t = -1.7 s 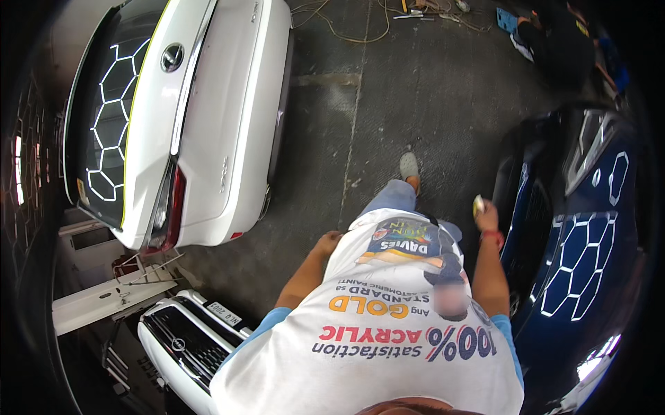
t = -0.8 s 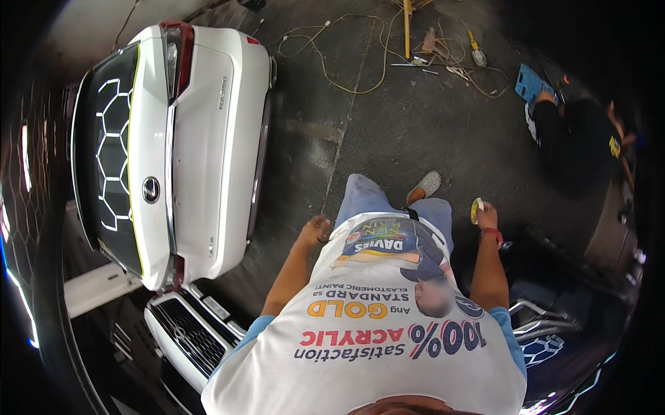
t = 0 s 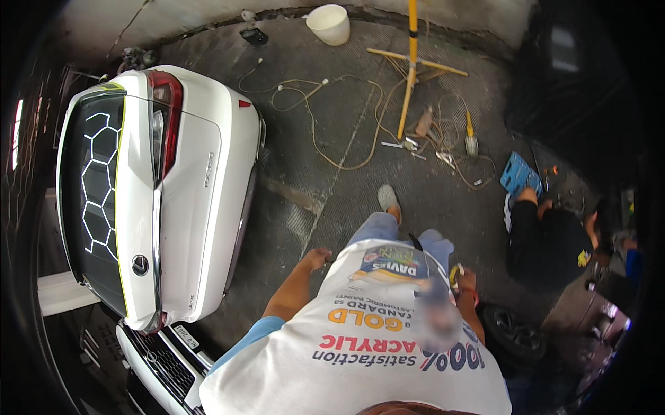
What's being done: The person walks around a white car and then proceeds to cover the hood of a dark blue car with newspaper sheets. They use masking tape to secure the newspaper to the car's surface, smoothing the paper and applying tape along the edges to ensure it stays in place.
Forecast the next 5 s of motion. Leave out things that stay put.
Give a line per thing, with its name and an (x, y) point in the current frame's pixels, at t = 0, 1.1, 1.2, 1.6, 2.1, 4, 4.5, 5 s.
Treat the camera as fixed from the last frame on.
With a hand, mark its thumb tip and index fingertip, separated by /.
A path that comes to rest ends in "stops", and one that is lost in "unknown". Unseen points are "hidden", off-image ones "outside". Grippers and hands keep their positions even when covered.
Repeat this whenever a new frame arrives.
masking tape roll: (456, 275) (473, 163) (465, 168) (466, 164) (469, 167) (468, 158) (444, 130) (367, 71)
left hand: (332, 251)/(330, 251) (370, 245)/(362, 247) (365, 229)/(355, 231) (373, 230)/(361, 233) (373, 235)/(361, 239) (373, 228)/(366, 232) (324, 194)/(322, 193) (276, 161)/(279, 166)
right hand: (457, 272)/(457, 267) (468, 160)/(466, 157) (462, 166)/(460, 163) (464, 164)/(460, 160) (467, 164)/(464, 161) (466, 154)/(463, 151) (441, 128)/(442, 130) (366, 73)/(368, 70)

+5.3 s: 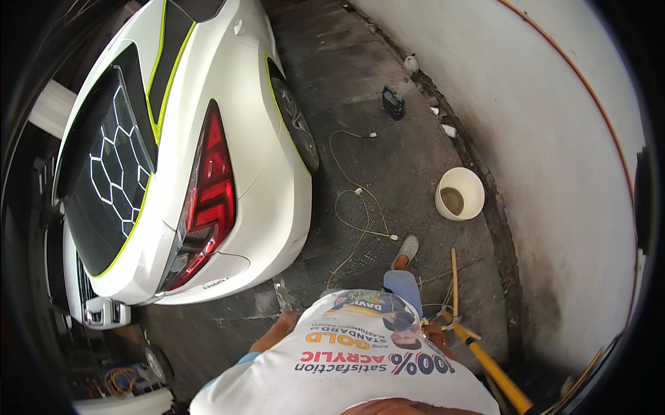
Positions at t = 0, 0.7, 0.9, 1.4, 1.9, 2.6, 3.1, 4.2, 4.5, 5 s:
masking tape roll: (424, 324) (467, 196) (465, 204) (426, 121) (324, 110) (460, 184) (452, 197) (428, 140) stops
left hand: (301, 319)/(302, 318) (250, 121)/(259, 120) (237, 105)/(245, 103) (243, 103)/(245, 106) (323, 106)/(328, 112) (450, 177)/(453, 178) (444, 190)/(448, 190) (422, 132)/(429, 136) (423, 130)/(429, 134) (424, 129)/(430, 130)
right hand: (419, 325)/(427, 325) (465, 196)/(471, 191) (459, 205)/(464, 203) (425, 122)/(426, 122) (321, 102)/(321, 110) (226, 93)/(234, 99) (223, 98)/(232, 102) (219, 74)/(220, 87) (219, 71)/(219, 84) (224, 67)/(223, 74)

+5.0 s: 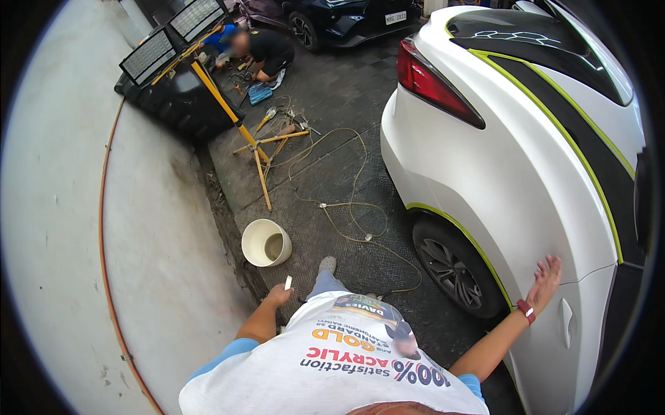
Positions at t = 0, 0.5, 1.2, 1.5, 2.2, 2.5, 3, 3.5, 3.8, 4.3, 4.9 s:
masking tape roll: (288, 283) (283, 280) (249, 251) (242, 225) (268, 132) (299, 102) (320, 57) (376, 26) (406, 8) outside outside
left hand: (293, 290)/(288, 294) (290, 287)/(285, 289) (256, 250)/(256, 254) (247, 225)/(246, 231) (271, 133)/(271, 138) (299, 103)/(297, 107) (323, 56)/(319, 61) (375, 25)/(373, 27) (404, 7)/(406, 10) outside outside
right hand: (558, 263)/(556, 257) (541, 236)/(564, 240) (373, 236)/(387, 236) (367, 219)/(377, 225) (347, 79)/(354, 83) (370, 72)/(378, 76) (397, 94)/(401, 99) (430, 60)/(427, 63) (438, 21)/(440, 24) outside outside

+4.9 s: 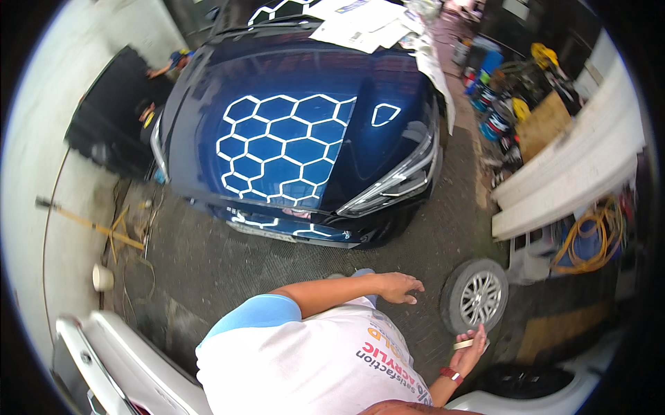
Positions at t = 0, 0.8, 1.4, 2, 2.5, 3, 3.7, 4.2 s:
masking tape roll: (464, 343) (522, 235) (516, 147) (507, 130) (496, 103) (480, 60) (490, 59) (490, 47)
newspaper sheet with blue advert: (351, 15) (351, 15) (351, 15) (350, 9) outside (426, 17) (489, 72) (476, 68)
left hand: (411, 305)/(419, 291) (544, 161)/(538, 161) (486, 58)/(480, 47) (399, 20)/(388, 14) outside (464, 27)/(465, 23) (498, 43)/(497, 39) (474, 32)/(473, 29)
right hand: (481, 332)/(481, 324) (520, 229)/(517, 226) (509, 148)/(504, 143) (506, 130)/(505, 130) (490, 103)/(488, 102) (481, 66)/(474, 61) (498, 69)/(495, 67) (485, 48)/(483, 44)

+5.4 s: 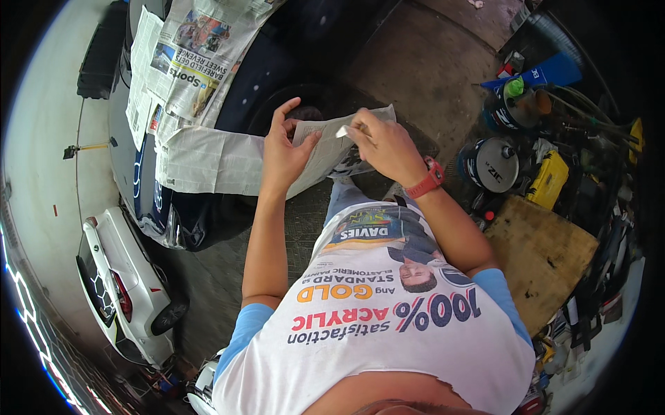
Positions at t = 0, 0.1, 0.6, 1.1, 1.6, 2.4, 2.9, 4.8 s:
masking tape roll: (353, 133) (352, 134) (348, 144) (397, 130) (395, 129) (411, 112) hidden (323, 52)
newspaper sheet with blue advert: (330, 150) (328, 154) (326, 154) (316, 147) (311, 147) (337, 152) (336, 163) (272, 127)
left hand: (318, 132)/(315, 124) (319, 135)/(317, 125) (302, 125)/(301, 122) (261, 105)/(251, 107) (237, 108)/(225, 103) (334, 148)/(335, 145) (330, 163)/(331, 161) (250, 149)/(247, 154)
right hand: (352, 130)/(359, 131) (338, 130)/(350, 128) (351, 143)/(346, 118) (393, 132)/(386, 112) (391, 127)/(393, 131) (399, 131)/(383, 104) (390, 139)/(392, 145) (309, 79)/(313, 73)

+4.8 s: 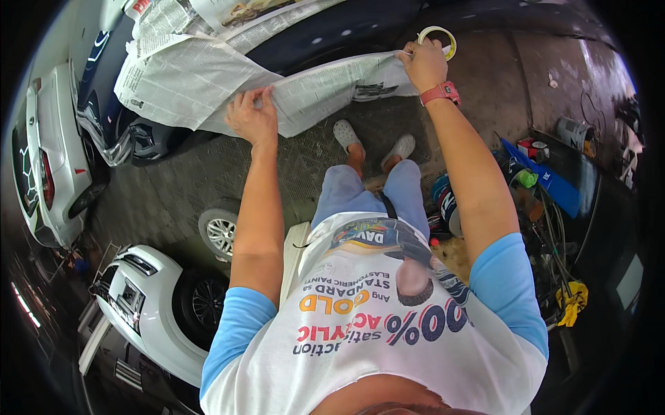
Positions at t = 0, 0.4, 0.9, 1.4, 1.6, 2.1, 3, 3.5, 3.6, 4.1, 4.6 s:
masking tape roll: (437, 44) (426, 38) (431, 38) (424, 46) (399, 51) (406, 52) (447, 67) (449, 147) (436, 135) (349, 149) (371, 116)
newspaper sheet with blue advert: (324, 91) (315, 78) (327, 69) (343, 58) (341, 62) (298, 78) (326, 77) (331, 72) stops
left hand: (269, 89)/(261, 93) (254, 91)/(237, 108) (251, 90)/(266, 78) (289, 61)/(308, 55) (294, 57)/(314, 51) (312, 45)/(332, 44) (384, 38)/(387, 36) (227, 94)/(232, 87) (234, 96)/(228, 93) (325, 137)/(320, 138) (266, 107)/(259, 113)
right hand: (398, 54)/(406, 51) (384, 47)/(390, 44) (382, 40)/(391, 41) (382, 42)/(385, 40) (371, 62)/(372, 61) (363, 45)/(366, 45) (419, 62)/(422, 50) (446, 160)/(450, 129) (435, 150)/(439, 113) (340, 148)/(335, 134) (360, 128)/(368, 125)

